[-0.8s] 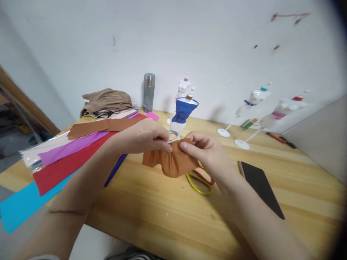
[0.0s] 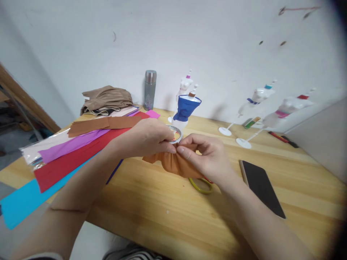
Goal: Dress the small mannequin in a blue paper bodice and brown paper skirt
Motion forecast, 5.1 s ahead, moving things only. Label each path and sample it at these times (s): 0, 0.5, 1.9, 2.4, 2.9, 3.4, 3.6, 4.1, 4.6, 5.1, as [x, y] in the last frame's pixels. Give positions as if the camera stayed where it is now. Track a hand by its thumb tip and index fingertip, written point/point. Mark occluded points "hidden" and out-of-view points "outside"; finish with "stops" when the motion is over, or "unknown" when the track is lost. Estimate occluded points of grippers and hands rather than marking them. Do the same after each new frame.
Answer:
brown pleated paper skirt: [175, 163] [173, 160] [168, 155] [168, 156] [169, 157] [167, 157] [167, 156] [169, 155] stops
left hand: [172, 148]/[159, 147] [171, 145]/[158, 146] [172, 147]/[163, 152] [171, 148]/[162, 153] [171, 149]/[161, 151] [169, 150]/[163, 156] [172, 150]/[162, 153] [171, 145]/[160, 147] [172, 146]/[160, 148] [172, 146]/[161, 149]
right hand: [174, 146]/[179, 151] [176, 146]/[179, 150] [176, 147]/[177, 153] [175, 147]/[176, 155] [174, 148]/[177, 158] [175, 148]/[184, 160] [175, 145]/[186, 154] [178, 145]/[185, 155] [177, 145]/[178, 149] [175, 143]/[185, 148]

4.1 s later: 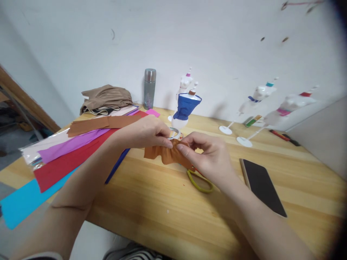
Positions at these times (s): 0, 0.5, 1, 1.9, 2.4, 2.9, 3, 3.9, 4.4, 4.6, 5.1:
brown pleated paper skirt: [169, 154] [170, 153] [170, 155] [170, 156] [172, 150] [165, 138] [165, 139] [170, 154] stops
white tape roll: [172, 134] [172, 133] [173, 134] [173, 134] [172, 130] [165, 118] [165, 118] [170, 132] stops
left hand: [171, 144]/[160, 146] [172, 145]/[160, 147] [172, 145]/[161, 148] [172, 146]/[160, 147] [170, 139]/[160, 142] [161, 125]/[149, 129] [160, 124]/[149, 129] [168, 144]/[156, 145] stops
right hand: [177, 144]/[185, 154] [177, 144]/[178, 148] [175, 142]/[185, 146] [173, 141]/[186, 147] [192, 126]/[185, 148] [164, 155]/[173, 166] [165, 156]/[173, 169] [175, 141]/[181, 148] [174, 140]/[180, 145] stops

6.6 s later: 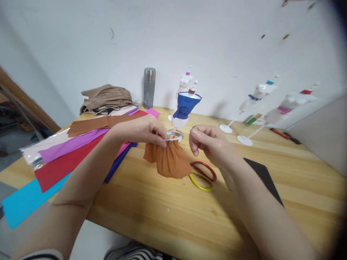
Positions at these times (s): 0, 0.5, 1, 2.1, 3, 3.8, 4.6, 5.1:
brown pleated paper skirt: [170, 159] [169, 163] [170, 154] [170, 157] [180, 169] [192, 155] [195, 153] [191, 135]
white tape roll: [173, 135] [173, 140] [171, 132] [172, 137] [177, 147] [198, 135] [200, 134] [206, 115]
left hand: [167, 147]/[161, 149] [166, 151]/[161, 152] [167, 144]/[159, 145] [169, 147]/[155, 147] [180, 139]/[175, 147] [181, 134]/[178, 130] [184, 132]/[179, 140] [177, 121]/[175, 128]
right hand: [188, 129]/[196, 144] [179, 142]/[180, 139] [175, 138]/[180, 145] [174, 140]/[173, 139] [190, 156]/[192, 157] [211, 145]/[208, 149] [211, 143]/[211, 149] [210, 123]/[205, 125]

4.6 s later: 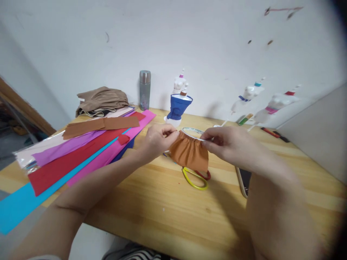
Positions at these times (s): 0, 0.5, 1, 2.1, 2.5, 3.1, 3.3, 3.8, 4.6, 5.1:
brown pleated paper skirt: [188, 152] [184, 135] [177, 129] [176, 130] [175, 129] [173, 128] stops
white tape roll: [193, 134] [198, 116] [196, 112] [195, 113] stops
left hand: [177, 133]/[173, 141] [171, 122]/[168, 129] [167, 116]/[164, 122] [165, 117]/[164, 123] [166, 117]/[161, 123] [165, 114]/[162, 120] [164, 114]/[161, 120] [165, 113]/[164, 117] [169, 113]/[165, 115] [170, 114]/[174, 115]
right hand: [203, 143]/[203, 148] [202, 124]/[198, 126] [195, 119]/[190, 122] [193, 120]/[188, 123] [192, 120]/[188, 122] [190, 120]/[187, 122] [190, 120]/[187, 121] stops

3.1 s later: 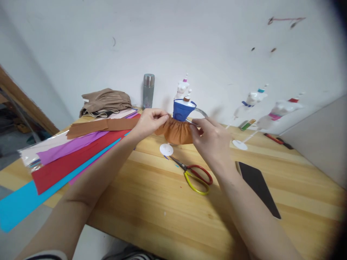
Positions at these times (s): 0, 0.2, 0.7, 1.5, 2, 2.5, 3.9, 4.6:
left hand: [169, 118]/[165, 123] [168, 117]/[165, 122] [169, 116]/[167, 120] [173, 116]/[169, 118] [173, 117]/[177, 118] [175, 113]/[172, 113] [183, 125]/[179, 120] [176, 124]/[180, 120]

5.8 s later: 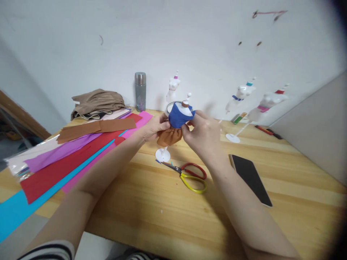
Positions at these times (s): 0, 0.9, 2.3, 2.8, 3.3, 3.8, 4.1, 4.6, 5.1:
brown pleated paper skirt: [170, 136] [173, 134] [167, 135] [167, 136] [165, 135] [165, 135] [163, 137] [160, 140] [161, 137]
white tape roll: [173, 108] hidden [184, 124] [190, 127] [206, 133] [205, 121] [201, 116] [189, 117] [185, 114]
small mannequin with blue paper bodice: [177, 121] [181, 118] [170, 119] [171, 120] [168, 118] [169, 118] [166, 120] [164, 124] [165, 120]
left hand: [172, 124]/[177, 118] [176, 122]/[173, 121] [172, 126]/[173, 118] [172, 127]/[174, 118] [170, 125]/[170, 119] [170, 127]/[174, 116] [165, 129]/[177, 114] [162, 133]/[179, 117] [162, 128]/[173, 114]
right hand: [185, 122]/[181, 124] [188, 119]/[187, 122] [181, 122]/[184, 123] [180, 122]/[183, 119] [196, 122]/[197, 120] [201, 122]/[199, 125] [197, 118]/[195, 119] [191, 122]/[194, 122] [203, 111]/[202, 111]

